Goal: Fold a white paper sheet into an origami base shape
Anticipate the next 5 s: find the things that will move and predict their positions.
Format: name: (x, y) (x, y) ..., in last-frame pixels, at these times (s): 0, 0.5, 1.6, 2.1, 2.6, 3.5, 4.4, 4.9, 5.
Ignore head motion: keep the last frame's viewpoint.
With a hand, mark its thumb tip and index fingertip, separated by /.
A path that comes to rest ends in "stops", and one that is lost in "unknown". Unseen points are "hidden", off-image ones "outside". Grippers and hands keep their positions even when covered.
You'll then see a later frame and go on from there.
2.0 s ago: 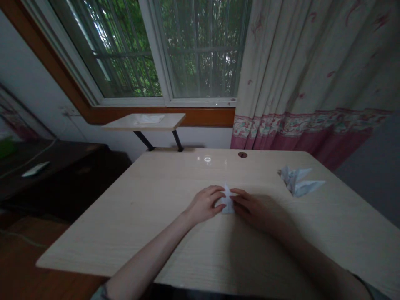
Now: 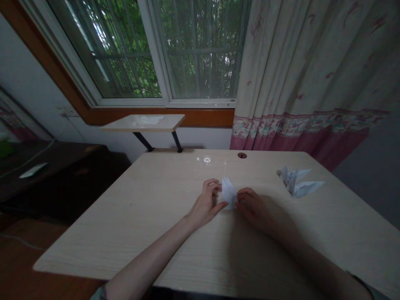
white origami paper: (229, 193) (229, 195) (230, 201) (231, 200) (231, 199) (231, 201) (231, 206) stops
left hand: (225, 203)/(222, 187) (228, 204)/(224, 204) (228, 207)/(227, 207) (229, 209)/(228, 207) (227, 204)/(226, 201) (229, 205)/(229, 205) (225, 206)/(226, 211) (226, 212)/(227, 214) (226, 213)/(228, 214)
right hand: (239, 202)/(236, 204) (240, 201)/(234, 203) (233, 217)/(230, 209) (236, 215)/(229, 208) (237, 208)/(233, 206) (237, 215)/(228, 202) (238, 211)/(228, 208) (240, 211)/(237, 212) (242, 210)/(239, 211)

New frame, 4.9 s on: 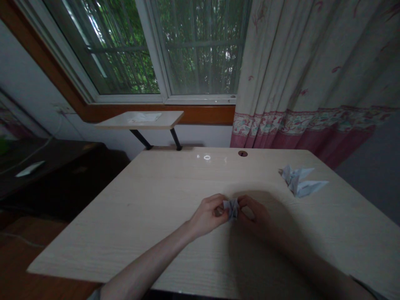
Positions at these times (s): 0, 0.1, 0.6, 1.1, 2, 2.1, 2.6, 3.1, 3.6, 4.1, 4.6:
white origami paper: (231, 208) (231, 208) (233, 210) (230, 205) (229, 191) (230, 191) (230, 196) (230, 198) (230, 198) (232, 202) (233, 205)
left hand: (226, 212)/(227, 215) (227, 213)/(228, 214) (225, 207)/(224, 213) (222, 197)/(222, 201) (210, 186)/(211, 190) (211, 188)/(212, 192) (216, 193)/(223, 192) (219, 195)/(223, 195) (220, 195)/(224, 197) (222, 202)/(230, 190) (222, 202)/(229, 193)
right hand: (240, 211)/(238, 213) (242, 210)/(239, 212) (241, 209)/(237, 209) (240, 200)/(240, 204) (248, 188)/(249, 195) (248, 188)/(249, 195) (246, 191)/(246, 199) (244, 194)/(243, 203) (246, 193)/(245, 196) (240, 202)/(239, 205) (238, 206)/(236, 202)

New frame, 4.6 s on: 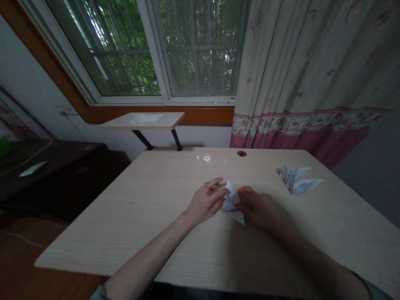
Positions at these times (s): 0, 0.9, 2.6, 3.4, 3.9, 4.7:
white origami paper: (232, 203) (231, 203) (240, 188) (302, 199) (299, 197) (303, 199)
left hand: (221, 200)/(228, 191) (226, 200)/(226, 197) (232, 205)/(229, 197) (282, 198)/(289, 197) (280, 195)/(285, 192) (228, 208)/(232, 195)
right hand: (237, 204)/(235, 200) (237, 204)/(234, 201) (248, 192)/(247, 195) (309, 206)/(309, 208) (303, 201)/(304, 204) (268, 215)/(265, 201)

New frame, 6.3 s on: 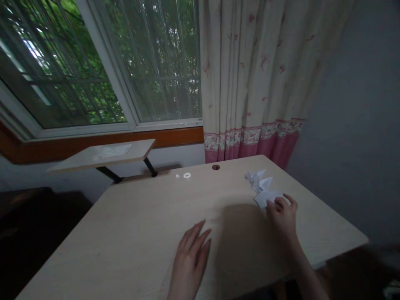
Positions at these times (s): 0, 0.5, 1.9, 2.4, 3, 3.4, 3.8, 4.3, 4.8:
white origami paper: (266, 200) (243, 296) (242, 293) outside outside (229, 285) (241, 292) (238, 298) outside
left hand: (205, 244)/(211, 232) (234, 277)/(237, 272) outside/(227, 274) outside outside (218, 295)/outside (226, 297)/(232, 295) outside (221, 293)/(229, 288)
right hand: (269, 201)/(272, 201) (247, 280)/(233, 261) unknown

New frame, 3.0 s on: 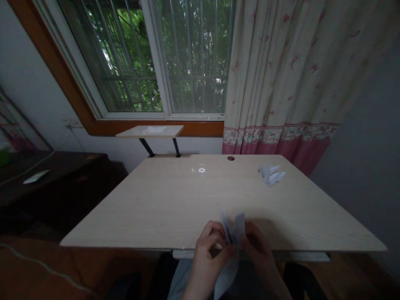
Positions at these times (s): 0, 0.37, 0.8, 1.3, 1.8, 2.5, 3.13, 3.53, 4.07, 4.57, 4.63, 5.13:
white origami paper: (233, 242) (229, 228) (237, 227) (234, 224) (234, 229) (228, 240) (225, 252) (224, 250) (236, 263) (215, 217) (217, 218) (196, 202)
left hand: (236, 246)/(229, 255) (219, 232)/(222, 240) (225, 233)/(230, 232) (223, 239)/(233, 232) (222, 229)/(228, 228) (223, 238)/(225, 236) (216, 231)/(220, 223) (216, 222)/(217, 224) (214, 255)/(223, 259) (197, 206)/(193, 212) (196, 204)/(192, 210) (186, 199)/(181, 186)
right hand: (242, 236)/(241, 243) (239, 226)/(244, 221) (233, 245)/(229, 232) (234, 230)/(227, 220) (233, 235)/(224, 219) (233, 236)/(234, 240) (229, 246)/(236, 253) (233, 242)/(240, 249) unknown

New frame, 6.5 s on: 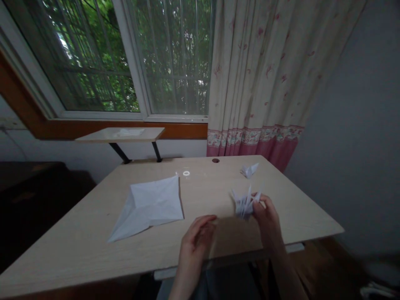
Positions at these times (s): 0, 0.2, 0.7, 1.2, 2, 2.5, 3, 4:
white paper crane: (237, 220) (229, 236) (222, 254) (217, 247) (224, 242) (222, 246) (228, 251) (216, 234)
left hand: (210, 228)/(215, 221) (218, 242)/(221, 220) (212, 269)/(223, 247) (206, 232)/(207, 234) (219, 249)/(218, 239) (212, 254)/(216, 242) (235, 298)/(238, 273) (209, 240)/(211, 246)

